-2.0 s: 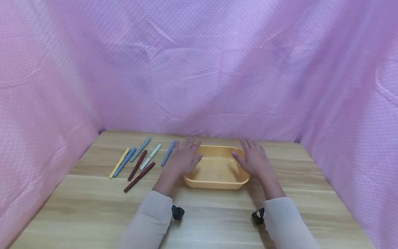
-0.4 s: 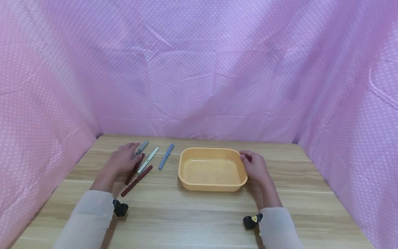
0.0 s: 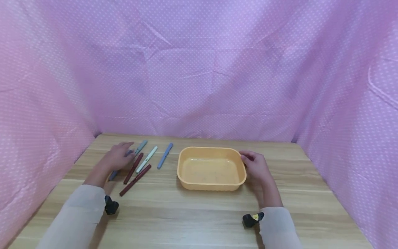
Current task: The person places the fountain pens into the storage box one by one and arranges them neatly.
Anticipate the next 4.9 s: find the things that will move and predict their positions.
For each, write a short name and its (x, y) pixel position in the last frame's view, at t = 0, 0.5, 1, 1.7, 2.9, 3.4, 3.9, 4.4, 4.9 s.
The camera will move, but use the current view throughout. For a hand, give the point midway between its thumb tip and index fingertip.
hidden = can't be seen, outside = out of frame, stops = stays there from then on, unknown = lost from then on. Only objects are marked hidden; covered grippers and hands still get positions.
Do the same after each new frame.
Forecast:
yellow fountain pen: (115, 161) (115, 161) (115, 161) (115, 162) (117, 147) (131, 137) (146, 129) (158, 128) (172, 130)
left hand: (130, 149) (128, 147) (120, 150) (115, 158) (117, 141) (131, 134) (145, 125) (158, 124) (173, 126)

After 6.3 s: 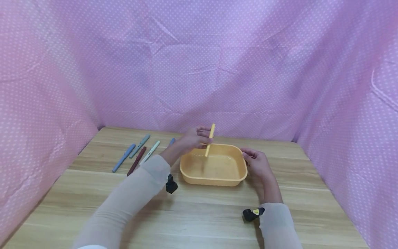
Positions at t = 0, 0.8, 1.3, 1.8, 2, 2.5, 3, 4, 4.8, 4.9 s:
yellow fountain pen: (210, 140) (223, 155) (227, 163) (227, 164) stops
left hand: (211, 136) (225, 151) (228, 161) (228, 163) (227, 164) (229, 166) (230, 168) (228, 166) (220, 154) (218, 153)

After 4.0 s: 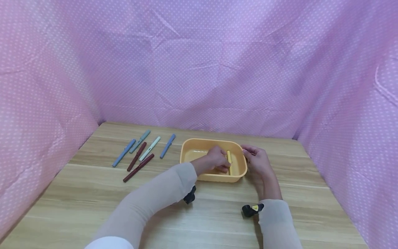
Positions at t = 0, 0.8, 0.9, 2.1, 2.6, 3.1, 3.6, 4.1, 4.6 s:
left hand: (228, 162) (219, 150) (218, 149) (195, 138) (183, 132) (171, 134) (170, 137) (168, 139) (168, 140)

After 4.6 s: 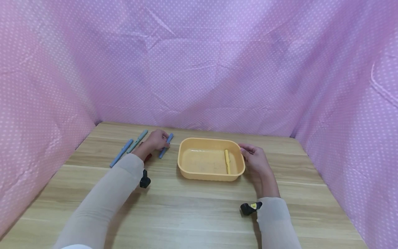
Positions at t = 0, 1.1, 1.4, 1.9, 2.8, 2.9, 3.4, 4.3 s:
blue fountain pen: (166, 146) (167, 143) (169, 142) (170, 140) (178, 132) (180, 131) (186, 131) (200, 136)
left hand: (166, 143) (167, 138) (168, 137) (169, 133) (178, 127) (180, 126) (186, 126) (200, 130)

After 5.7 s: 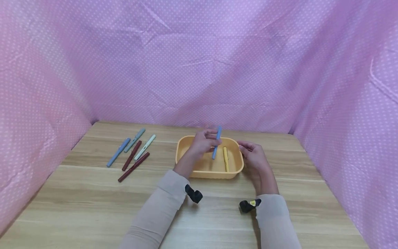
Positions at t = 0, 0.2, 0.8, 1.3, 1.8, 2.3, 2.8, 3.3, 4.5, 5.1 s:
blue fountain pen: (216, 142) (219, 144) (221, 150) (219, 154) (219, 154) (219, 156) (218, 157) (219, 158) stops
left hand: (219, 137) (222, 138) (224, 145) (222, 150) (221, 151) (220, 153) (218, 156) (219, 161) stops

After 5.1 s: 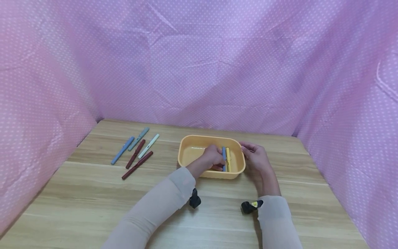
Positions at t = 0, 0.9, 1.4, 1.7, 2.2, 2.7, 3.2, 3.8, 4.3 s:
left hand: (223, 161) (226, 157) (225, 149) (223, 145) (214, 140) (201, 136) (185, 135) (164, 135) (146, 135)

